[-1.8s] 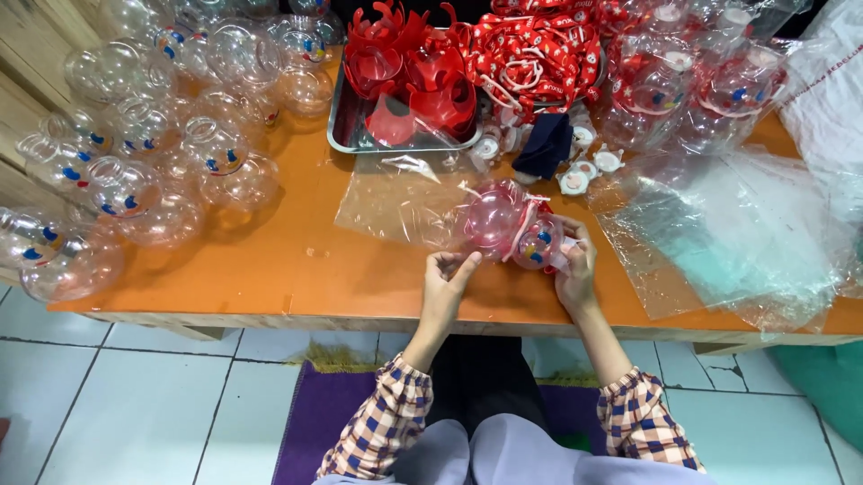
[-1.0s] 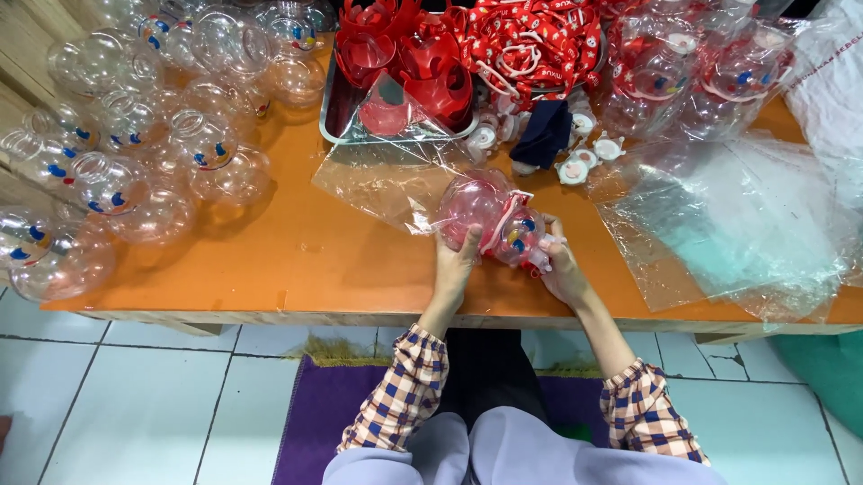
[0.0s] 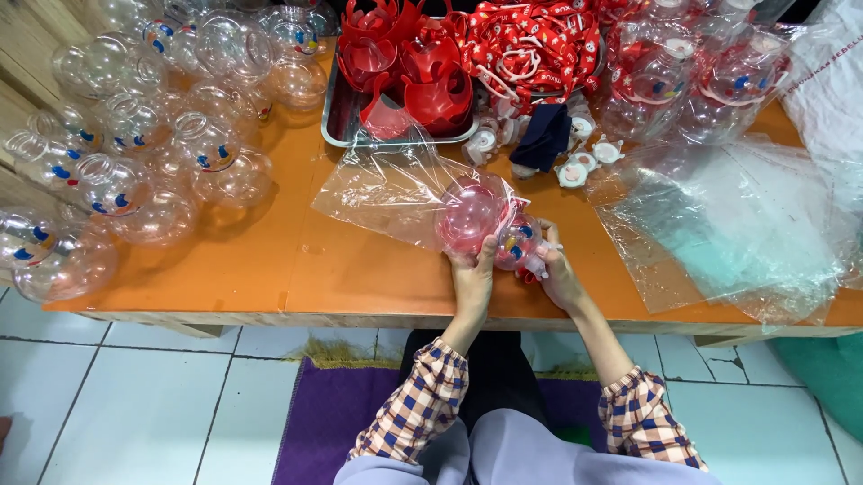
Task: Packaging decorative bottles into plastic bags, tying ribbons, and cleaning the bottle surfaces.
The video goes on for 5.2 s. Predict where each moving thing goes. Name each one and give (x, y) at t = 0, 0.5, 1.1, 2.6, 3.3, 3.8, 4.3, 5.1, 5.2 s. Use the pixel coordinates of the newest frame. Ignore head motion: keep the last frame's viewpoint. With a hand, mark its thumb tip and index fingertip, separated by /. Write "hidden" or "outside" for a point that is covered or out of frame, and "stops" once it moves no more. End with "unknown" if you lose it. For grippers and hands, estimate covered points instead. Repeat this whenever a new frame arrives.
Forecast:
clear snowman bottle with red cape and lanyard: (491, 226) (489, 230) (492, 226) (507, 231) (510, 230) (509, 233) (505, 246) (493, 243) (492, 243)
clear plastic bag: (407, 189) (407, 202) (414, 209) (430, 190) (427, 191) (425, 195) (415, 210) (425, 221) (426, 215)
left hand: (494, 238)/(458, 217) (510, 243)/(458, 225) (488, 245)/(432, 244) (502, 218)/(499, 206) (494, 208)/(492, 205) (505, 206)/(499, 203) (512, 197)/(510, 176) (539, 224)/(531, 222) (547, 230)/(539, 227)
right hand: (538, 245)/(528, 222) (537, 242)/(525, 218) (540, 248)/(540, 221) (519, 263)/(544, 230) (522, 264)/(545, 230) (523, 265)/(545, 232) (534, 263)/(542, 232) (539, 272)/(543, 240) (539, 272)/(542, 243)

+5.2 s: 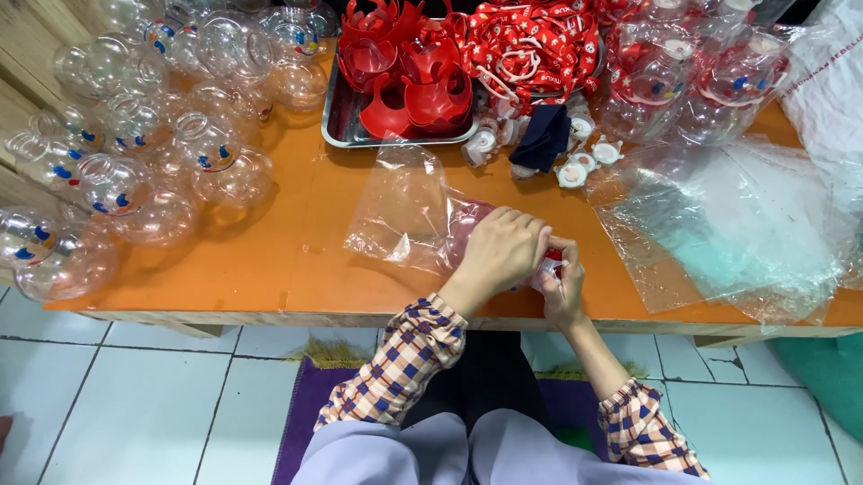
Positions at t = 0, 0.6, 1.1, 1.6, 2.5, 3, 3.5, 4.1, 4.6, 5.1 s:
clear snowman bottle with red cape and lanyard: (492, 245) (510, 232) (503, 233) (496, 229) (492, 227) (487, 229) (488, 231) (505, 220) (490, 223) (486, 221)
clear plastic bag: (426, 217) (441, 188) (439, 197) (435, 189) (435, 202) (437, 205) (447, 207) (470, 196) (464, 199) (466, 207)
left hand: (547, 232)/(539, 230) (488, 271)/(493, 202) (463, 254)/(499, 206) (461, 239)/(495, 206) (509, 240)/(527, 220) (516, 235)/(533, 219) (524, 246)/(544, 231) (474, 267)/(447, 249) (471, 225)/(436, 204) (492, 231)/(462, 207)
right hand: (539, 274)/(542, 245) (558, 253)/(554, 234) (551, 247)/(544, 232) (538, 248)/(536, 234) (543, 252)/(541, 239) (547, 248)/(543, 241) (544, 246)/(540, 241) (552, 240)/(552, 238) (513, 268)/(530, 238) (514, 264)/(523, 239)

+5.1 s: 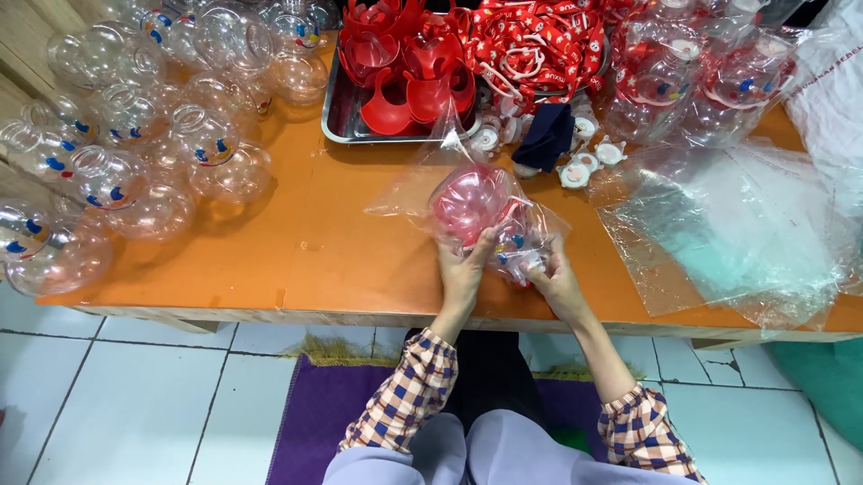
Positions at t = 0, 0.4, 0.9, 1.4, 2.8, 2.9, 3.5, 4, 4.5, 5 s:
clear snowman bottle with red cape and lanyard: (489, 220) (486, 223) (483, 222) (467, 215) (471, 222) (472, 220) (469, 229) (473, 225) (465, 230) (456, 222)
clear plastic bag: (469, 205) (470, 209) (464, 208) (459, 208) (471, 222) (472, 221) (470, 229) (477, 228) (475, 232) (469, 221)
left hand: (495, 229)/(465, 204) (505, 242)/(448, 214) (530, 221)/(527, 196) (523, 214)/(515, 187) (425, 214)/(426, 208) (427, 213)/(433, 207) (429, 238)/(447, 221) (431, 239)/(452, 225) (411, 243)/(444, 227) (396, 238)/(434, 219)
right hand: (517, 263)/(526, 238) (524, 260)/(531, 240) (520, 257)/(529, 238) (488, 254)/(517, 216) (500, 267)/(510, 233) (502, 266)/(513, 231) (503, 280)/(511, 240) (502, 290)/(516, 226) (520, 265)/(522, 210) (533, 244)/(524, 207)

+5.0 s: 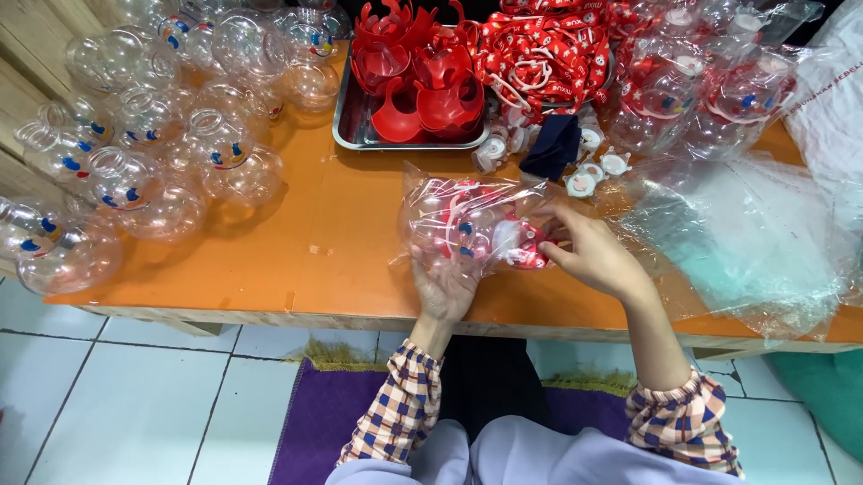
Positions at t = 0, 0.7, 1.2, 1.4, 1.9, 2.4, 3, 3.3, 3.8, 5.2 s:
clear snowman bottle with red cape and lanyard: (465, 226) (465, 223) (478, 217) (484, 217) (504, 207) (506, 220) (520, 223) (516, 233) stops
clear plastic bag: (479, 225) (480, 223) (488, 214) (490, 211) (511, 187) (510, 197) (522, 202) (518, 208) (514, 213) (516, 215)
left hand: (406, 240)/(443, 223) (417, 246)/(464, 220) (449, 259)/(476, 236) (474, 263)/(494, 240) (520, 275)/(541, 284) (488, 274)/(437, 213) (516, 250)/(489, 166) (515, 267)/(488, 173) (506, 262)/(490, 182) (511, 258)/(495, 178)
right hand: (541, 248)/(533, 212) (543, 206)/(528, 200) (581, 186)/(544, 174) (505, 222)/(538, 169) (527, 229)/(519, 166) (536, 243)/(505, 184) (573, 165)/(554, 167) (526, 189)/(535, 202) (482, 191)/(491, 200) (465, 209)/(499, 207)

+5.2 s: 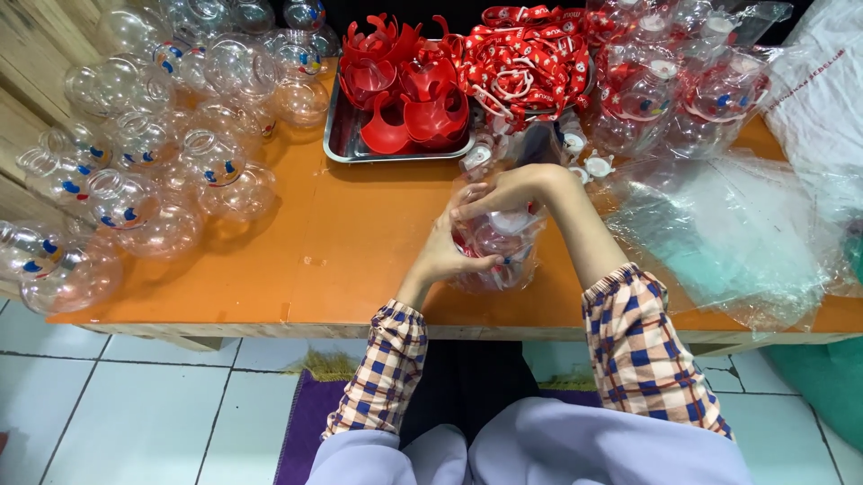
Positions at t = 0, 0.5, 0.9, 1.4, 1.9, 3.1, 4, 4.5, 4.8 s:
left hand: (499, 263)/(480, 186) (493, 261)/(469, 187) (494, 262)/(469, 192) (484, 243)/(460, 172) (463, 187)/(461, 169) (443, 175)/(441, 161) (447, 189)/(456, 175) (441, 190)/(456, 187) (439, 190)/(452, 191)
right hand: (451, 217)/(486, 214) (460, 179)/(488, 212) (453, 205)/(462, 211) (554, 160)/(548, 141) (559, 181)/(557, 153) (589, 173)/(588, 171) (597, 182)/(595, 175) (601, 190)/(591, 187) (606, 186)/(588, 188)

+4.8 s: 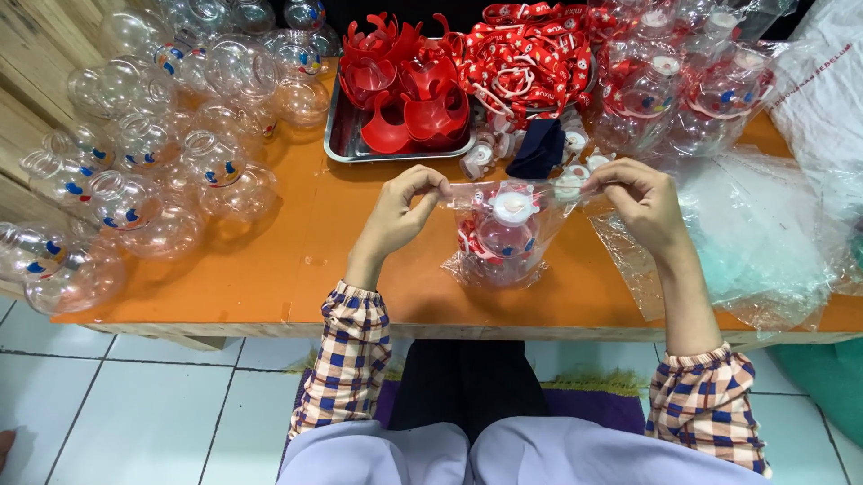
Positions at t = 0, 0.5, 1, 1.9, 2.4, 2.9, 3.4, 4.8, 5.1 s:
left hand: (437, 193)/(450, 195) (449, 189)/(449, 181) (455, 200)/(457, 171) (462, 203)/(465, 176) (489, 205)/(490, 202) (495, 208)/(494, 202) (454, 196)/(459, 189) (496, 279)/(472, 233) (493, 280)/(472, 238)
right hand: (605, 189)/(587, 191) (583, 191)/(581, 181) (592, 192)/(601, 154) (568, 213)/(557, 180) (551, 201)/(544, 196) (538, 206)/(538, 203) (576, 204)/(570, 193) (513, 288)/(557, 232) (499, 291)/(555, 235)

